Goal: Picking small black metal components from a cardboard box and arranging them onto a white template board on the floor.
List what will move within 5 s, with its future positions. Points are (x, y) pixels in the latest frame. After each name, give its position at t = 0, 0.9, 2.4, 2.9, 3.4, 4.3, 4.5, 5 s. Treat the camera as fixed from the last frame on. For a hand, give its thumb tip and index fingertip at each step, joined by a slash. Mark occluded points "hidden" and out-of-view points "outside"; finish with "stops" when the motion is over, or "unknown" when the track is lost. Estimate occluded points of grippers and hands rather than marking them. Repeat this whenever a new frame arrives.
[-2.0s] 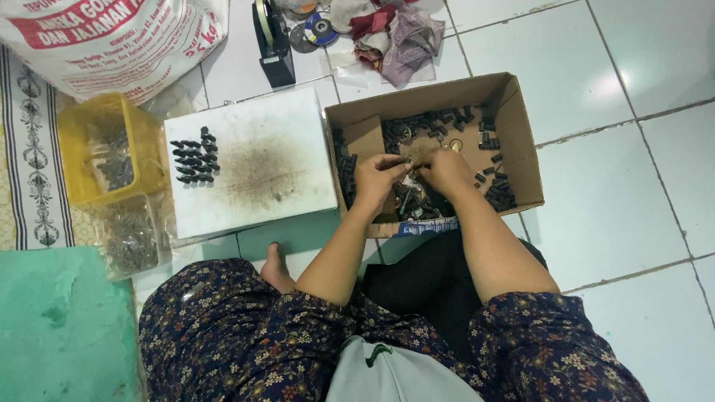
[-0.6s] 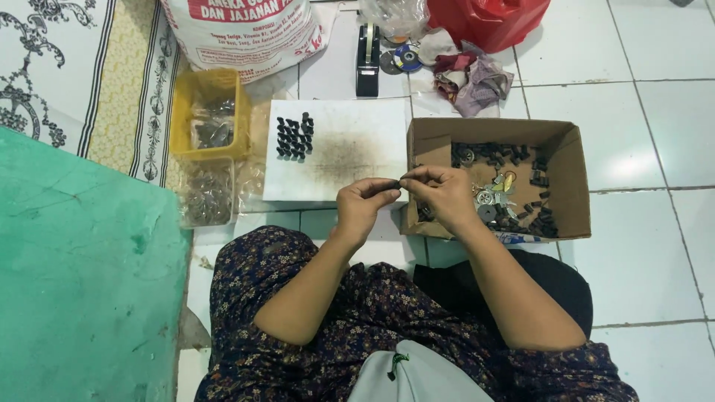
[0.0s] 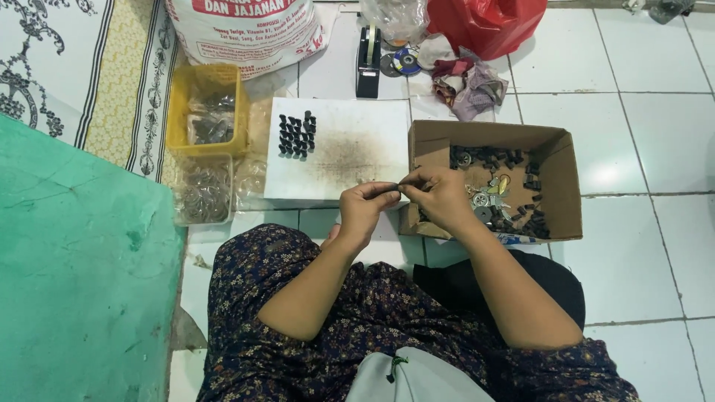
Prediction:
slim black cylindrical piece: (390, 188) (382, 189) (308, 162) (307, 161) (316, 168) hidden hidden (463, 188)
thick black cylindrical piece: hidden hidden (320, 149) (321, 149) (339, 158) hidden hidden hidden
left hand: (397, 196)/(393, 186) (391, 196)/(389, 185) (311, 167)/(305, 161) (311, 167)/(305, 159) (322, 170)/(319, 163) (478, 223)/(477, 218) (471, 220)/(474, 216) (476, 192)/(470, 186)
right hand: (406, 189)/(405, 184) (396, 188)/(399, 185) (316, 154)/(316, 146) (315, 156)/(315, 146) (330, 163)/(331, 152) (498, 216)/(504, 214) (502, 212)/(506, 215) (474, 197)/(474, 189)

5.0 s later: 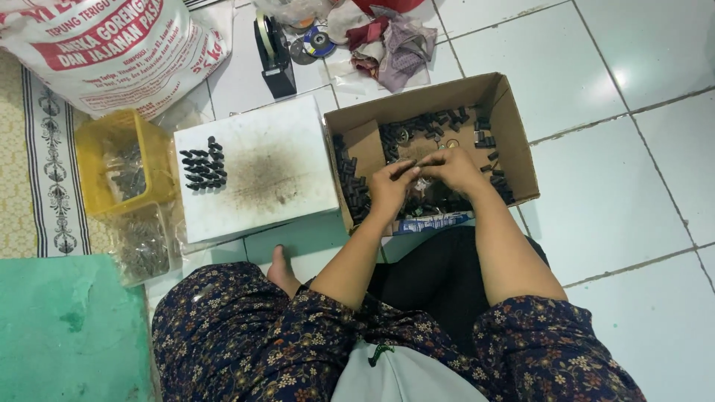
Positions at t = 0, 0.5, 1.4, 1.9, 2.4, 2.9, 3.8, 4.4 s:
slim black cylindrical piece: (404, 169) (382, 168) (357, 172) (299, 188) (285, 193) (290, 196) (271, 194) (230, 198)
small black metal component: hidden hidden (394, 150) (313, 178) (298, 184) (304, 189) (284, 185) (241, 184)
left hand: (417, 170)/(412, 164) (394, 166)/(386, 161) (372, 173)/(364, 164) (309, 195)/(300, 183) (296, 198)/(287, 187) (300, 203)/(293, 190) (282, 199)/(275, 187) (242, 197)/(234, 187)
right hand: (421, 173)/(422, 163) (420, 181)/(420, 173) (395, 154)/(400, 149) (319, 180)/(319, 174) (303, 185)/(303, 179) (309, 193)/(309, 187) (283, 189)/(289, 183) (247, 194)/(249, 183)

